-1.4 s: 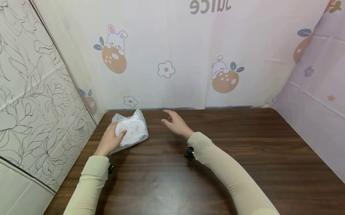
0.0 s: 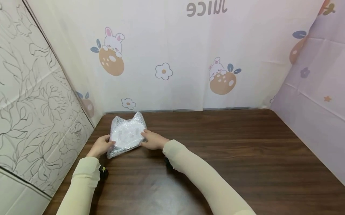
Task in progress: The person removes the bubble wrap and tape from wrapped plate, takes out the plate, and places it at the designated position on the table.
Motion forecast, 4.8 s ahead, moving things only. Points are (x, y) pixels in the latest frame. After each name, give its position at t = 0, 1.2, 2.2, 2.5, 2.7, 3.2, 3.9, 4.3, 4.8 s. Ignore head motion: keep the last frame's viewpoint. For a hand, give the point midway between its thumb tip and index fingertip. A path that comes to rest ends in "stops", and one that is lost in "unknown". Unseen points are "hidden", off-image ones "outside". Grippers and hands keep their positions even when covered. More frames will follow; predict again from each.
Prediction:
white plate with red lettering: (128, 135) (148, 137) (167, 137) (173, 137) (175, 138) (178, 139) stops
clear bubble wrap sheet: (127, 136) (148, 137) (167, 138) (172, 138) (175, 138) (178, 139) (179, 140) stops
left hand: (117, 140) (137, 139) (158, 139) (163, 138) (165, 138) (168, 138) (173, 137) (176, 141) (176, 143)
right hand: (145, 138) (168, 143) (189, 147) (194, 148) (197, 149) (199, 152) (198, 139) (195, 141) (195, 145)

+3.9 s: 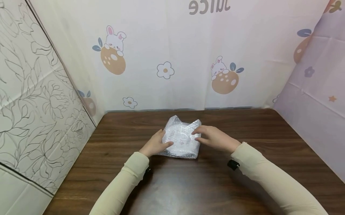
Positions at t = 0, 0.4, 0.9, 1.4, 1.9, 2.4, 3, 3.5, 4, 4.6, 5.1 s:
right hand: (199, 139) (196, 141) (196, 145) (196, 145) (197, 144) (194, 140) (190, 130) (188, 131) (194, 131) (195, 135) (193, 140)

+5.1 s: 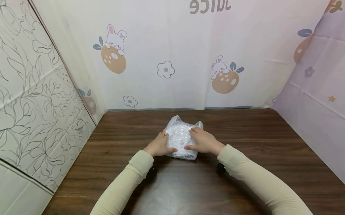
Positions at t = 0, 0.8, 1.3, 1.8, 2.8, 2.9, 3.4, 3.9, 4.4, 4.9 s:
clear bubble wrap sheet: (182, 139) (182, 139) (182, 139) (180, 138) (174, 136) stops

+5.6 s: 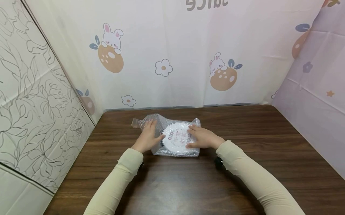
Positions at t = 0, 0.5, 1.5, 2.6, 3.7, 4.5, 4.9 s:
clear bubble wrap sheet: (171, 136) (171, 136) (171, 136) (171, 136) (175, 137) (180, 137) (181, 138)
left hand: (165, 128) (170, 138) unknown

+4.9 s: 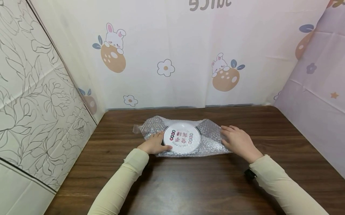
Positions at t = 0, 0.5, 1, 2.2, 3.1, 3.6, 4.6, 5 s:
right hand: (227, 136) (225, 140) (224, 142) (213, 120) (193, 128) (195, 125) (192, 110) (193, 107)

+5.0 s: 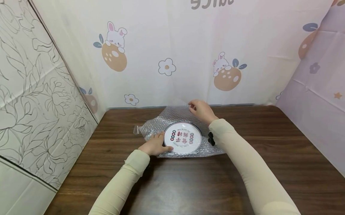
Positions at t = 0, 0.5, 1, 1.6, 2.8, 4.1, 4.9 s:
right hand: (194, 107) (194, 110) (193, 115) (194, 118) (209, 122) (213, 138) (213, 138)

